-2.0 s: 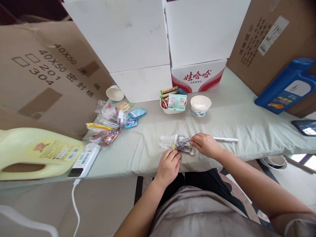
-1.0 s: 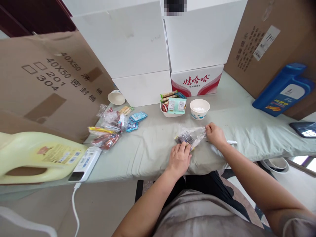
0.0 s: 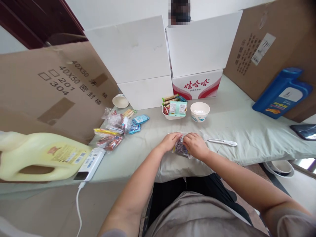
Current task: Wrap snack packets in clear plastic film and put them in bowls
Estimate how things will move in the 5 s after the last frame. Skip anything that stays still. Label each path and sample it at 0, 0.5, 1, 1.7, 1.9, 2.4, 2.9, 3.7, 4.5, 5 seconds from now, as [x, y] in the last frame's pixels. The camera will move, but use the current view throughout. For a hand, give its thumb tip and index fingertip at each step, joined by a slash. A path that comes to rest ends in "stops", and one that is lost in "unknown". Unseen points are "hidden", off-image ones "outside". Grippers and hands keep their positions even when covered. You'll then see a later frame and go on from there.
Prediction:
clear plastic film: [181, 146] [187, 148] [186, 148] [188, 146] [184, 150] [179, 161] [179, 161] [178, 150] stops
dark and yellow snack packets: [182, 147] [185, 148] [185, 147] [185, 145] [183, 149] [185, 147] [169, 154] [176, 97] [179, 97] [179, 99]
left hand: [179, 134]/[183, 135] [176, 145]/[176, 139] [177, 154]/[172, 153] [169, 146]/[172, 149] [169, 146]/[171, 150] [183, 147]/[182, 140] [171, 153]/[171, 140] [172, 98]/[172, 94] [176, 96]/[176, 93] [180, 105]/[177, 104]
right hand: [183, 143]/[184, 143] [196, 165]/[197, 169] [196, 159]/[195, 142] [169, 158]/[170, 156] [171, 179]/[171, 179] [188, 139]/[184, 137] stops

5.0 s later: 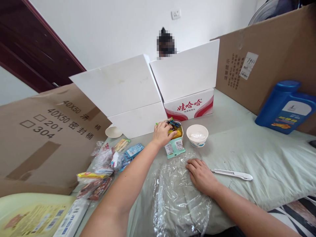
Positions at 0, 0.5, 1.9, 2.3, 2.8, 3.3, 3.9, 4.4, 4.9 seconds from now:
clear plastic film: [180, 194] [180, 194] [178, 190] [181, 191] [189, 198] [181, 209] [178, 203] [182, 207] [182, 211]
mint green snack packet: [175, 148] [179, 137] [169, 128] stops
left hand: [174, 132]/[172, 130] [173, 138]/[173, 137] outside/[175, 229] [163, 236]/[168, 235] outside [202, 202]/[200, 180] [201, 200]/[199, 177] unknown
right hand: [190, 171]/[186, 168] [190, 172]/[186, 169] [196, 167]/[194, 160] [210, 225]/[201, 210] [220, 216]/[216, 218] outside outside outside outside

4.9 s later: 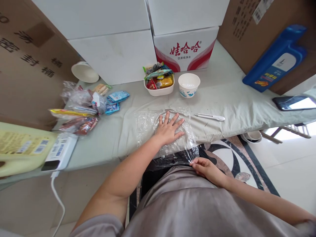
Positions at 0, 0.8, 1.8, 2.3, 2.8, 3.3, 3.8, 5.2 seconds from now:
clear plastic film: [167, 140] hidden [165, 136] [163, 133] [160, 130] [152, 124] [152, 126] [162, 126]
right hand: [192, 165]/[191, 166] [193, 176]/[190, 175] [182, 158]/[177, 157] [180, 157]/[176, 156] [191, 147]/[186, 150] [173, 109]/[174, 111] [170, 108]/[171, 109] [183, 112]/[182, 112]

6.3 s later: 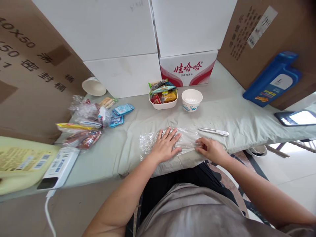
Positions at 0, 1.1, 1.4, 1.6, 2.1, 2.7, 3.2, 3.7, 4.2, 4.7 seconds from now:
clear plastic film: [170, 143] [167, 146] [173, 150] [173, 145] [176, 143] [171, 142] [184, 153] [174, 144] [176, 140] [175, 151]
right hand: [198, 148]/[197, 143] [185, 161]/[182, 138] [202, 157]/[195, 154] [203, 148]/[199, 149] [200, 138]/[200, 135] [178, 160]/[176, 140] [206, 166]/[199, 166] [179, 141]/[174, 140] [175, 128]/[175, 123] [170, 148]/[166, 135]

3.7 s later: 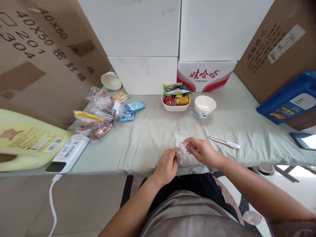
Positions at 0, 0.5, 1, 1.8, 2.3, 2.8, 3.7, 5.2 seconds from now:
clear plastic film: [183, 149] [184, 144] [182, 156] [192, 149] [190, 145] [187, 148] hidden hidden
white paper bowl with blue print: [204, 107] [204, 107] [204, 107] [204, 107] [204, 107] [204, 107] [220, 94] [240, 68]
white rectangular snack bowl: [176, 102] [176, 102] [176, 102] [176, 102] [176, 102] [176, 102] [176, 102] [195, 106]
left hand: [175, 160]/[182, 150] [177, 161]/[185, 159] [176, 146]/[180, 142] [187, 152]/[190, 152] [183, 148]/[189, 147] [176, 145]/[183, 147] stops
right hand: [188, 147]/[183, 144] [184, 132]/[185, 127] [176, 151]/[174, 138] [194, 162]/[188, 159] [193, 136]/[193, 136] [190, 150]/[186, 147] [224, 97]/[224, 96] [205, 113]/[206, 113]

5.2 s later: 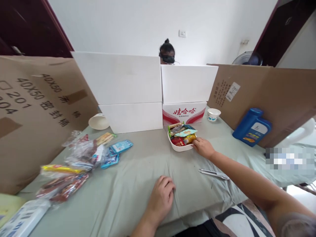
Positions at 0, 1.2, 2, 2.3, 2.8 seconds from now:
white rectangular snack bowl: [182, 140] [212, 117] [211, 118] stops
white paper bowl with blue print: [99, 122] [99, 122] [99, 122] [99, 122] [92, 111]
left hand: [168, 191]/[176, 192] [172, 195]/[177, 192] [122, 151]/[127, 149] [93, 127]/[95, 124] [82, 115]/[81, 114]
right hand: [192, 145]/[194, 145] [208, 126]/[213, 120] [148, 165]/[148, 154] stops

